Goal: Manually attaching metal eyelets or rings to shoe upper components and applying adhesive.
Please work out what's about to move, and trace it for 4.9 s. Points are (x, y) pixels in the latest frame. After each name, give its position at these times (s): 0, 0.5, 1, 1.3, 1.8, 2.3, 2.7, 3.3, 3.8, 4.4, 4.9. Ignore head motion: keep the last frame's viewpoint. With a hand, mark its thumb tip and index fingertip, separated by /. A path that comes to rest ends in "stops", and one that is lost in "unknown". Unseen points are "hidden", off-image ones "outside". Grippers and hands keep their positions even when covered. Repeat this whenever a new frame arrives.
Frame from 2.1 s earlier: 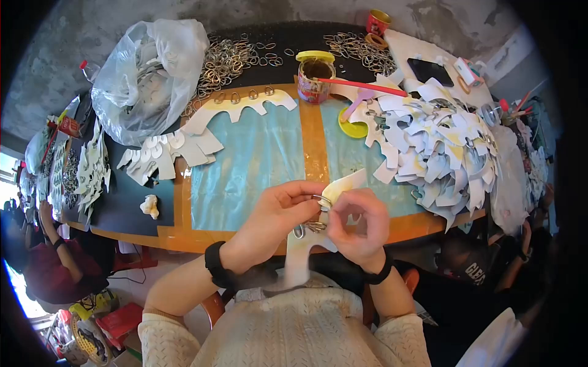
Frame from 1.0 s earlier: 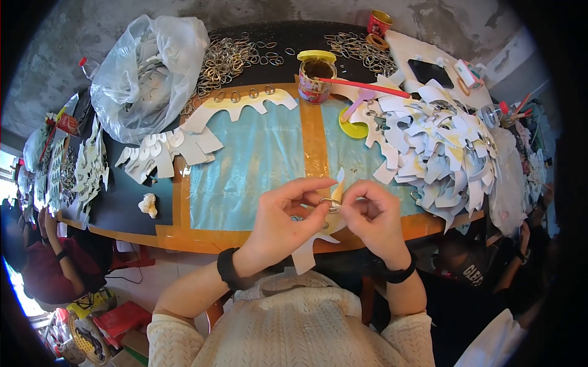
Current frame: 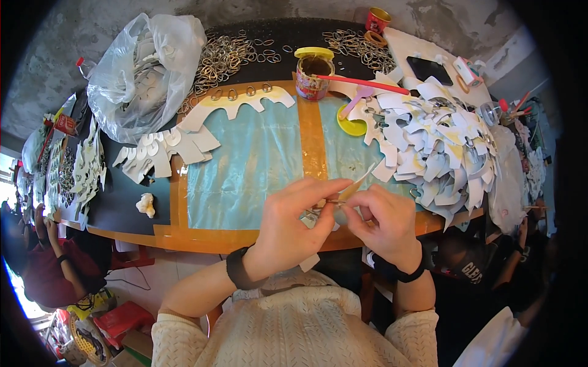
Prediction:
white shoe upper piece with metal rings: (323, 213) (343, 216) (337, 212) (328, 217) (329, 219) (333, 221) (333, 222) (341, 224) (341, 225) (338, 225) (340, 230)
left hand: (327, 205)/(349, 182) (330, 213)/(369, 177) (333, 214)/(362, 165) (333, 215)/(349, 167) (346, 220)/(357, 172) (350, 222)/(361, 170) (345, 220)/(365, 172) (337, 210)/(349, 166) (344, 208)/(345, 202) (339, 204)/(335, 203) (340, 210)/(336, 208)
right hand: (349, 209)/(356, 206) (357, 212)/(362, 205) (361, 211)/(370, 212) (356, 213)/(370, 213) (358, 213)/(373, 190) (360, 215)/(374, 176) (359, 221)/(365, 175) (354, 216)/(366, 162) (363, 200)/(367, 154) (354, 209)/(347, 188) (353, 214)/(359, 207)

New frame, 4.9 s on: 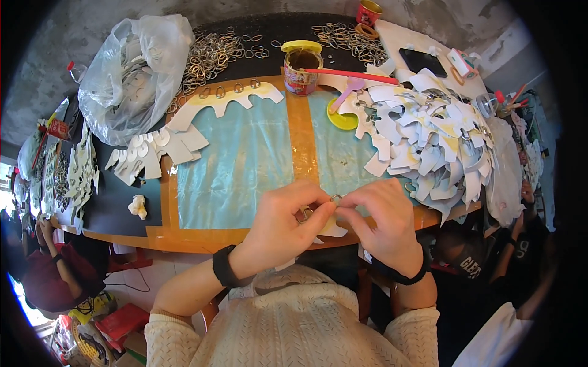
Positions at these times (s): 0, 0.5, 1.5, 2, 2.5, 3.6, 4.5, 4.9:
white shoe upper piece with metal rings: (331, 228) (330, 227) (333, 236) (336, 244) (333, 243) (333, 213) (311, 185) (306, 177)
left hand: (331, 207)/(326, 205) (336, 204)/(335, 203) (341, 207)/(341, 208) (346, 216)/(346, 219) (341, 216)/(343, 221) (326, 207)/(305, 158) (264, 205)/(267, 188) (287, 187)/(296, 176)
right hand: (344, 211)/(350, 204) (346, 214)/(356, 218) (352, 216)/(369, 176) (348, 233)/(356, 216) (354, 239)/(364, 212) (352, 212)/(374, 165) (309, 169)/(295, 140) (317, 164)/(316, 126)

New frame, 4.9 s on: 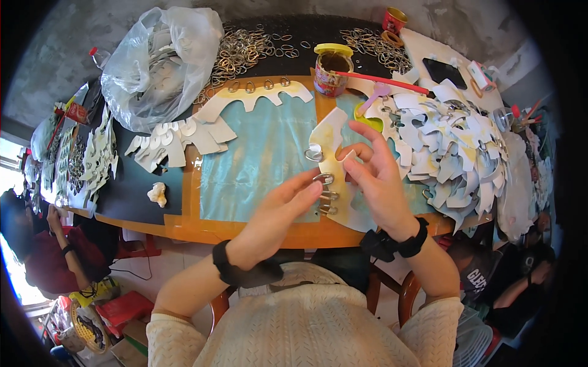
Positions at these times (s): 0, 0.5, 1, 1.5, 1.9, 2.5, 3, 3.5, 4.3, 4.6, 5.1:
white shoe upper piece with metal rings: (334, 176) (345, 184) (346, 191) (352, 197) (352, 197) (349, 210) (350, 215) (351, 213) (351, 224) (347, 224) (347, 217)
left hand: (317, 184)/(323, 174) (334, 167)/(339, 163) (358, 179)/(358, 166) (351, 186)/(353, 174) (347, 187)/(351, 171) (347, 180)/(352, 179) (354, 187)/(357, 185) (356, 187)/(359, 183) (362, 194)/(364, 197) (356, 191)/(358, 187) (351, 197)/(348, 167)
right hand: (346, 164)/(346, 128) (381, 177)/(391, 140) (381, 179)/(375, 155) (371, 184)/(372, 174) (366, 181)/(372, 175) (370, 209)/(371, 204) (360, 200)/(363, 183) (368, 193)/(372, 183) (373, 222)/(371, 210) (368, 224)/(364, 206) (371, 228)/(365, 212)

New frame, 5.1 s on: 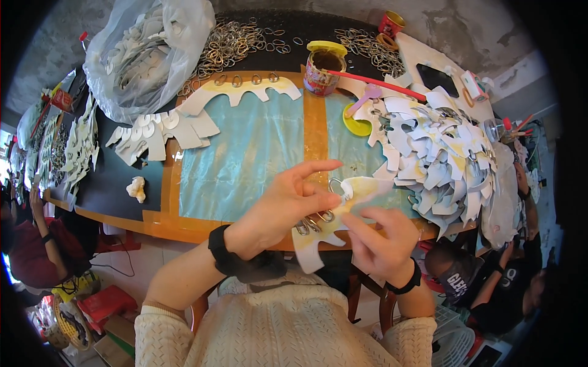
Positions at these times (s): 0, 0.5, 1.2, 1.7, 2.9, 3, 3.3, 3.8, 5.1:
white shoe upper piece with metal rings: (331, 220) (341, 225) (334, 217) (333, 213) (303, 198) (300, 197) (292, 187) (277, 192) (289, 190)
left hand: (337, 201)/(334, 168) (338, 217)/(330, 155) (330, 208)/(324, 166) (326, 209)/(316, 161) (277, 202)/(270, 186) (275, 202)/(268, 185) (242, 211)/(236, 177) (250, 197)/(253, 189) (249, 187)/(249, 185)
right hand: (356, 232)/(350, 216) (361, 209)/(373, 186) (351, 200)/(357, 165) (347, 218)/(361, 169) (328, 190)/(306, 165) (325, 189)/(305, 166) (316, 173)/(301, 157) (274, 195)/(271, 184) (274, 183)/(270, 168)

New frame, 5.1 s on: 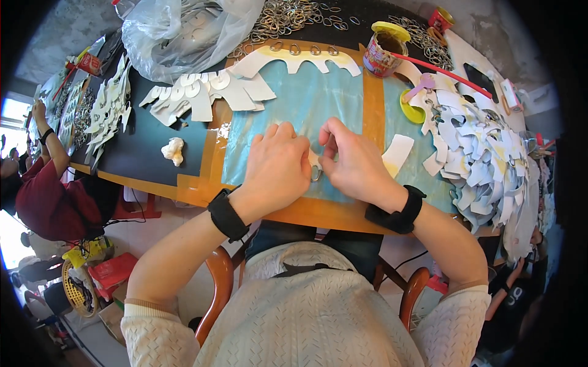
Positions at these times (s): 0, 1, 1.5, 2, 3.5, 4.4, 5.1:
left hand: (299, 159)/(300, 157) (308, 173)/(316, 161) (292, 195)/(304, 177) (298, 201)/(303, 189) (293, 203)/(303, 189) (285, 193)/(304, 179) (318, 164)/(329, 147)
right hand: (327, 158)/(325, 142) (323, 160)/(321, 140) (324, 158)/(322, 141) (337, 159)/(328, 149) (347, 193)/(335, 171) (343, 191)/(336, 176) (385, 194)/(372, 186)

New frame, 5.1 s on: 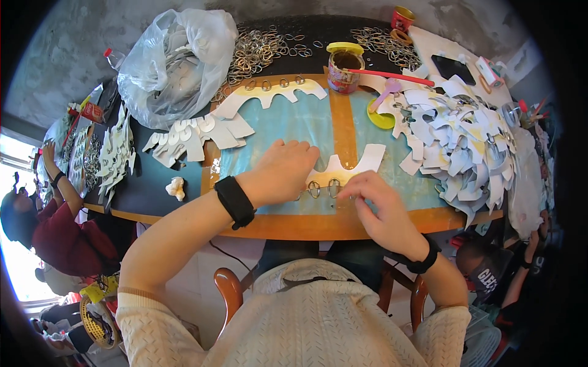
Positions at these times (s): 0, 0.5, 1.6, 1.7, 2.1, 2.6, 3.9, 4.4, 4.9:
white shoe upper piece with metal rings: (329, 174) (306, 155) (310, 195) (311, 195) (314, 198) (315, 200) (315, 214) (321, 211) (331, 211)
left hand: (303, 185)/(309, 168) (302, 178)/(296, 166) (336, 214)/(330, 198) (337, 212)/(333, 196) (341, 224)/(332, 196) (337, 219)/(338, 202) (336, 225)/(338, 222) (340, 231)/(342, 226) (336, 228)/(343, 220)
right hand: (363, 202)/(348, 196) (345, 235)/(338, 216) (350, 218)/(352, 217) (350, 220)/(354, 221) (355, 219)/(358, 223) (353, 219)/(348, 232) (352, 231)/(355, 238) (356, 224)/(356, 233) (358, 220)/(356, 233)

